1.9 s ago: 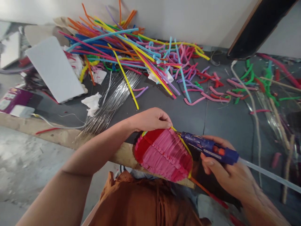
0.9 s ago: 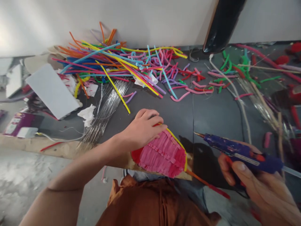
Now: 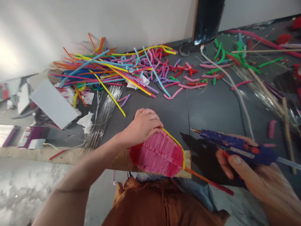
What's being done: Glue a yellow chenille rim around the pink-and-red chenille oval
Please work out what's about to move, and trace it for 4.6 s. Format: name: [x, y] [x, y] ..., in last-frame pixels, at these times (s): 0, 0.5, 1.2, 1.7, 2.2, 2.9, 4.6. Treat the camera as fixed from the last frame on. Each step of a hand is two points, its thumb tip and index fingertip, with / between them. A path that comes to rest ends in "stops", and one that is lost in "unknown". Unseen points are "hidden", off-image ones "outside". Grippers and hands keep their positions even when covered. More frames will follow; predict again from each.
pink-and-red chenille oval with yellow rim and stem: [158, 153] [158, 152] [163, 155] [161, 155] stops
blue hot glue gun: [238, 147] [238, 146] [240, 146] [210, 150] [206, 148] hidden [250, 163]
left hand: [160, 127]/[161, 129] [160, 130]/[165, 122] [168, 131]/[165, 135] [163, 138]/[184, 122] [164, 136]/[183, 122] [164, 136]/[183, 122] [167, 135]/[182, 129]
right hand: [226, 150]/[224, 142] [227, 149]/[224, 142] [231, 150]/[226, 140] [205, 159]/[196, 146] [201, 157]/[192, 145] unknown

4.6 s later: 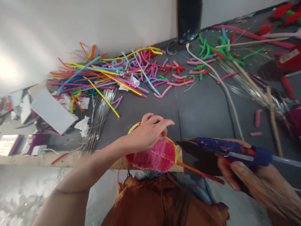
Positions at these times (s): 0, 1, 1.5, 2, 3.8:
pink-and-red chenille oval with yellow rim and stem: [152, 153] [153, 152] [152, 151] [152, 151] [146, 138]
blue hot glue gun: [234, 153] [238, 142] [240, 136] [239, 135] [292, 144]
left hand: [158, 132]/[172, 126] [161, 136]/[172, 123] [157, 132]/[175, 125] [159, 133]/[177, 123] [163, 175]/[173, 168]

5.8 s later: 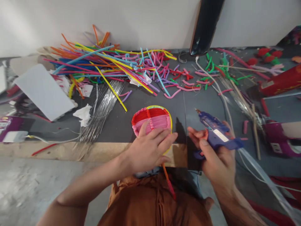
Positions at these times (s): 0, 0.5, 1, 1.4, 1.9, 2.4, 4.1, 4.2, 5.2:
pink-and-red chenille oval with yellow rim and stem: [152, 127] [163, 130] [159, 129] [158, 129] [158, 127] [158, 125] [158, 129] stops
blue hot glue gun: [218, 132] [246, 135] [224, 153] [208, 165] [217, 168] [204, 153] [271, 132] [238, 119] [231, 126]
left hand: [171, 158]/[175, 134] [171, 131]/[175, 113] [156, 157]/[159, 152] [156, 156]/[161, 152] [159, 157]/[164, 155] [167, 153]/[173, 146] [161, 154]/[162, 146] [158, 165]/[159, 164] [136, 154]/[135, 140]
right hand: [202, 139]/[218, 123] [226, 138]/[242, 127] unknown

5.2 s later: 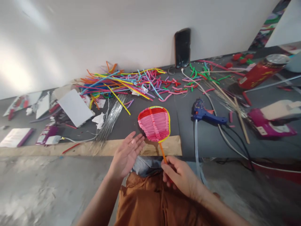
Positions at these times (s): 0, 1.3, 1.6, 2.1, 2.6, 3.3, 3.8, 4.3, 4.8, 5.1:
pink-and-red chenille oval with yellow rim and stem: [154, 124] [181, 118] [179, 117] [178, 116] [177, 118] [177, 118] [164, 107] stops
left hand: [136, 140]/[137, 133] [182, 133]/[181, 127] [181, 131]/[180, 126] [181, 132]/[179, 125] [179, 134]/[177, 125] [178, 135]/[176, 126] [170, 121]/[169, 118] [172, 130]/[172, 122] stops
right hand: [162, 163]/[162, 169] [193, 133]/[185, 128] [193, 131]/[187, 129] [195, 126]/[188, 124] [197, 124]/[194, 125] [200, 121]/[198, 123] [176, 134]/[172, 136] [175, 131]/[173, 134] stops

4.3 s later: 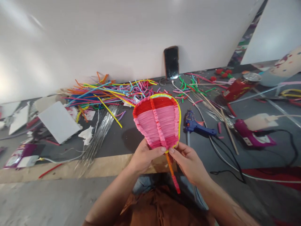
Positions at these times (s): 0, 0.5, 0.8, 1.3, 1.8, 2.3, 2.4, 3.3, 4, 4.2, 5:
pink-and-red chenille oval with yellow rim and stem: [158, 122] [159, 122] [158, 121] [170, 112] [155, 115] [145, 116] [144, 117] [158, 119] [160, 118] [161, 118] [164, 118]
blue hot glue gun: [195, 126] [195, 126] [195, 126] [195, 126] [195, 126] [191, 124] [192, 124] [195, 153] [181, 150] [180, 148] [182, 148]
left hand: [166, 149]/[165, 139] [169, 150]/[168, 139] [168, 148]/[167, 138] [164, 143]/[162, 137] [158, 137]/[158, 137] [147, 135]/[151, 136] [147, 136]/[151, 137] [149, 146]/[151, 144] [151, 145]/[151, 146] [151, 146]/[152, 147] [151, 147]/[150, 148]
right hand: [169, 150]/[167, 152] [170, 147]/[168, 150] [169, 148]/[167, 151] [167, 150]/[167, 150] [183, 144]/[178, 141] [201, 130]/[196, 119] [202, 130]/[197, 118] [195, 159]/[188, 159] [182, 159]/[179, 155] [182, 159]/[179, 157] [184, 158]/[181, 160]

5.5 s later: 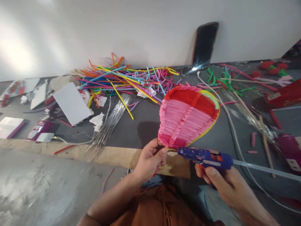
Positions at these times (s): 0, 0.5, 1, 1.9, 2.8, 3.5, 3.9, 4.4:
pink-and-red chenille oval with yellow rim and stem: [187, 117] [187, 117] [186, 116] [172, 113] [190, 119] [192, 120] [190, 120] [186, 118]
blue hot glue gun: [207, 158] [208, 159] [216, 151] [227, 139] [231, 143] stops
left hand: [167, 149]/[165, 148] [167, 149]/[164, 148] [166, 149]/[164, 147] [162, 143]/[157, 144] [170, 149]/[165, 152] [174, 153]/[169, 154] [174, 155]/[172, 154] [170, 150]/[167, 150]

